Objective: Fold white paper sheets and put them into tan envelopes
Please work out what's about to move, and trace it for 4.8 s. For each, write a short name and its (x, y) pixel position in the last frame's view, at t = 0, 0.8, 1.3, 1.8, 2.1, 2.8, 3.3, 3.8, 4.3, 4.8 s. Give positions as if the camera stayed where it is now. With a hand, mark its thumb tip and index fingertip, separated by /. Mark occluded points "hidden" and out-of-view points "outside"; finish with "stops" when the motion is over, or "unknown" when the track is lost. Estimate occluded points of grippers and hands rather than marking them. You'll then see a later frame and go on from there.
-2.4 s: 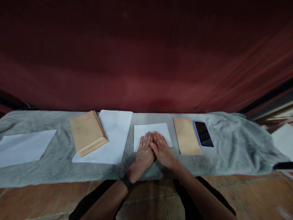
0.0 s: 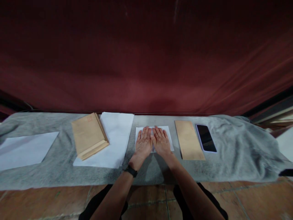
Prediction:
left hand: (150, 138)/(151, 129) (146, 140)/(141, 131) (152, 145)/(151, 133) (156, 153)/(156, 139) (156, 153)/(156, 140) (154, 149)/(155, 137) (151, 143)/(153, 133) (147, 137)/(145, 128) (145, 136)/(138, 129) (155, 154)/(157, 141)
right hand: (152, 136)/(153, 129) (159, 140)/(166, 130) (169, 139)/(169, 134) (172, 143)/(170, 138) (173, 143)/(171, 137) (157, 146)/(156, 136) (155, 142)/(154, 133) (159, 139)/(162, 130) (161, 139)/(168, 130) (153, 154)/(155, 139)

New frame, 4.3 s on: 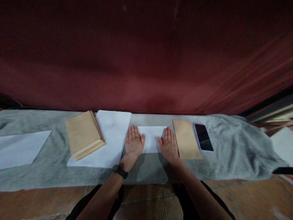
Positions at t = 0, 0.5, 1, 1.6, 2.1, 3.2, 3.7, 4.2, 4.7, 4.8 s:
left hand: (142, 136)/(136, 128) (152, 153)/(154, 140) (148, 153)/(147, 140) (144, 150)/(138, 138) (157, 154)/(157, 141) (152, 141)/(152, 132) (148, 136)/(149, 128) (144, 135)/(141, 127) (143, 136)/(139, 127) (143, 136)/(138, 128)
right hand: (158, 139)/(166, 129) (150, 154)/(152, 139) (152, 157)/(157, 142) (160, 155)/(166, 141) (157, 148)/(156, 137) (154, 141)/(154, 132) (154, 137)/(157, 128) (157, 136)/(163, 128) (158, 137)/(166, 128) (158, 138)/(166, 129)

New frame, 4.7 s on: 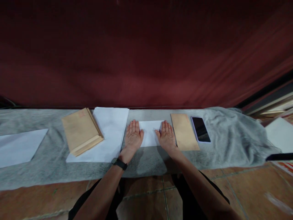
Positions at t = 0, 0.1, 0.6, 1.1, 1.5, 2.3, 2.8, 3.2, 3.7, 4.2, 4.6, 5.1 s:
folded white paper sheet: (149, 133) (150, 133) (150, 133) (150, 133) (149, 133) (151, 122) (147, 132) (148, 132) (149, 134) stops
left hand: (141, 131)/(137, 123) (141, 131)/(136, 123) (139, 133)/(135, 124) (149, 144)/(150, 133) (145, 140)/(141, 129) (138, 131)/(142, 129) (139, 141)/(140, 133) (137, 135)/(135, 124) (138, 136)/(137, 126) (140, 138)/(141, 129) (149, 148)/(151, 135) (145, 143)/(143, 131)
right hand: (156, 131)/(164, 123) (157, 132)/(164, 123) (158, 134)/(165, 125) (151, 143)/(151, 132) (157, 137)/(158, 128) (159, 128)/(167, 113) (155, 141)/(150, 139) (158, 136)/(157, 134) (159, 138)/(162, 127) (159, 136)/(159, 129) (145, 150)/(147, 136) (149, 147)/(153, 134)

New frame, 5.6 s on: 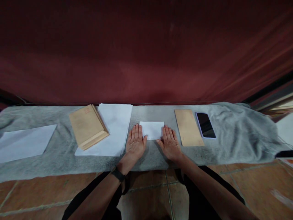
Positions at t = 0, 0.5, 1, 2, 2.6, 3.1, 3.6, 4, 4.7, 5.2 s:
left hand: (145, 137)/(140, 127) (144, 136)/(140, 125) (152, 135)/(154, 125) (147, 131)/(141, 122) (149, 133)/(146, 124) (151, 138)/(150, 127) (152, 138)/(144, 126) (145, 136)/(140, 126) (153, 147)/(153, 135) (153, 146)/(146, 132)
right hand: (157, 140)/(163, 128) (161, 138)/(166, 127) (152, 132)/(154, 125) (157, 132)/(163, 123) (158, 133)/(162, 123) (154, 137)/(157, 127) (158, 136)/(162, 125) (161, 136)/(166, 125) (153, 150)/(155, 135) (158, 147)/(162, 133)

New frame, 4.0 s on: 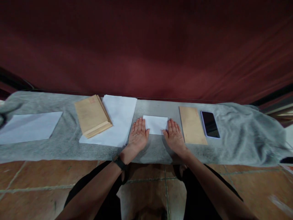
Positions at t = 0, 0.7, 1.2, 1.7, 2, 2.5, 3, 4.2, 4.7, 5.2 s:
left hand: (147, 130)/(143, 120) (155, 141)/(156, 129) (155, 140)/(149, 126) (149, 135)/(156, 130) (148, 131)/(152, 130) (150, 120)/(147, 113) (145, 124)/(145, 113) (159, 128)/(154, 117) (159, 133)/(155, 121) (157, 133)/(150, 121)
right hand: (164, 131)/(169, 121) (155, 144)/(158, 130) (160, 142)/(165, 128) (160, 137)/(161, 126) (161, 135)/(160, 125) (167, 121)/(166, 123) unknown

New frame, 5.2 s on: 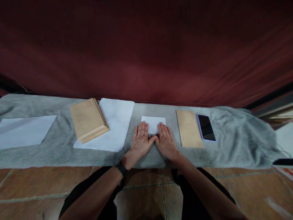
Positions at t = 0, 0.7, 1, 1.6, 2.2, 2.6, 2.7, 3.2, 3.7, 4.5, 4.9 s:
left hand: (154, 137)/(147, 125) (151, 135)/(141, 123) (151, 134)/(140, 123) (152, 131)/(150, 122) (150, 130)/(150, 121) (148, 129)/(144, 120) (147, 129)/(143, 120) (146, 129)/(141, 120) (146, 128)/(142, 118) (151, 126)/(151, 118) (149, 125)/(146, 117)
right hand: (156, 137)/(159, 126) (157, 136)/(165, 125) (157, 135)/(166, 126) (157, 131)/(158, 123) (155, 131)/(157, 122) (156, 130)/(161, 121) (157, 130)/(163, 121) (159, 131)/(166, 122) (160, 129)/(166, 121) (155, 125)/(157, 118) (155, 125)/(160, 118)

